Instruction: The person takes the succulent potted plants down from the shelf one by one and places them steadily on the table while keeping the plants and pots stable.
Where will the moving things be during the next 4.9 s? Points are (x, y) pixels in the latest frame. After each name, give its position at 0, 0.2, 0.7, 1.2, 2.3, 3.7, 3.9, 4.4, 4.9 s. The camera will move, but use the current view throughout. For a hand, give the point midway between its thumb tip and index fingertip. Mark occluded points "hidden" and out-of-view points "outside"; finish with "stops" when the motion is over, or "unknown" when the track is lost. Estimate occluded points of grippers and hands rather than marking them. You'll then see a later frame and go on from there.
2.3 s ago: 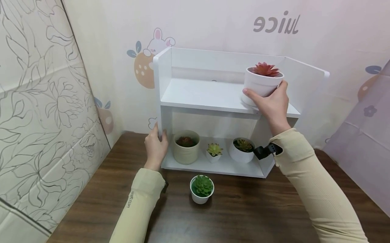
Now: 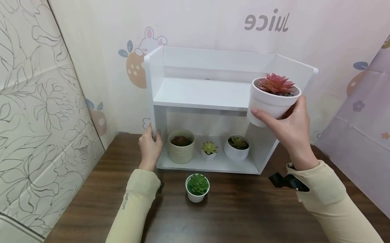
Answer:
white pot with pink-red succulent: (272, 100) (271, 103) (270, 111) (267, 116) (263, 125) (259, 134) (259, 135) (258, 138) (255, 142)
right hand: (277, 98) (275, 101) (273, 108) (270, 114) (267, 124) (263, 133) (263, 136) (262, 140) (259, 144)

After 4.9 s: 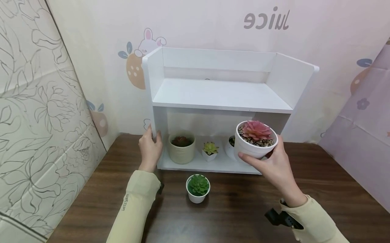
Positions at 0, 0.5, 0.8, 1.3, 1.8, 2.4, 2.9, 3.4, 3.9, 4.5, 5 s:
white pot with pink-red succulent: (255, 142) (253, 144) (251, 146) (250, 149) (248, 153) (246, 156) (243, 160) (241, 165) (239, 168) (237, 172) (234, 176)
right hand: (259, 144) (258, 146) (256, 148) (255, 151) (253, 153) (250, 158) (247, 163) (245, 167) (244, 171) (242, 175) (240, 178)

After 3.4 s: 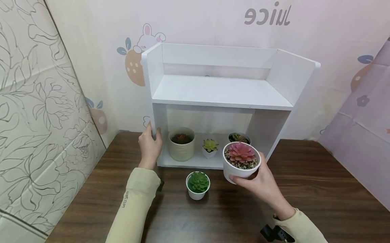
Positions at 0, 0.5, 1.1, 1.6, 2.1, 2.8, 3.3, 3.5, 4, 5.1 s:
white pot with pink-red succulent: (241, 162) (239, 166) (237, 169) (234, 172) (231, 174) (229, 177) (228, 178) (228, 178) (230, 177) (233, 176)
right hand: (245, 164) (244, 168) (242, 172) (240, 176) (237, 178) (234, 181) (234, 183) (235, 183) (237, 181) (238, 182)

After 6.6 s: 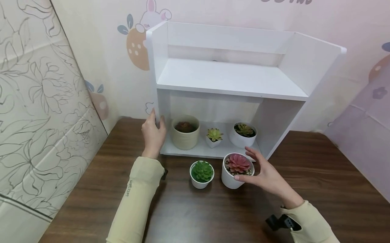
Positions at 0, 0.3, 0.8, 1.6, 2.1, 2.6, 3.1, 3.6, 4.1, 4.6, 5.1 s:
right hand: (248, 162) (245, 157) (232, 150) (216, 136) (207, 132) (201, 130) (198, 128) (197, 127) (195, 126) (193, 125) (192, 124)

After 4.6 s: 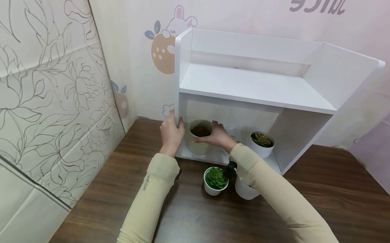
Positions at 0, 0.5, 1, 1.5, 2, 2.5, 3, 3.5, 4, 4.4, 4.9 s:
beige ribbed pot with orange-red succulent: (200, 136) (200, 137) (200, 137) (200, 136) (201, 136) (203, 138) (203, 138) (203, 136) (206, 136) (207, 138) (208, 140)

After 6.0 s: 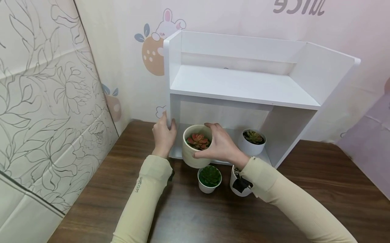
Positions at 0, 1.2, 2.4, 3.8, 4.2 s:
beige ribbed pot with orange-red succulent: (197, 146) (194, 153) (194, 166) (199, 185) (198, 192)
right hand: (205, 139) (202, 147) (201, 160) (205, 181) (204, 189)

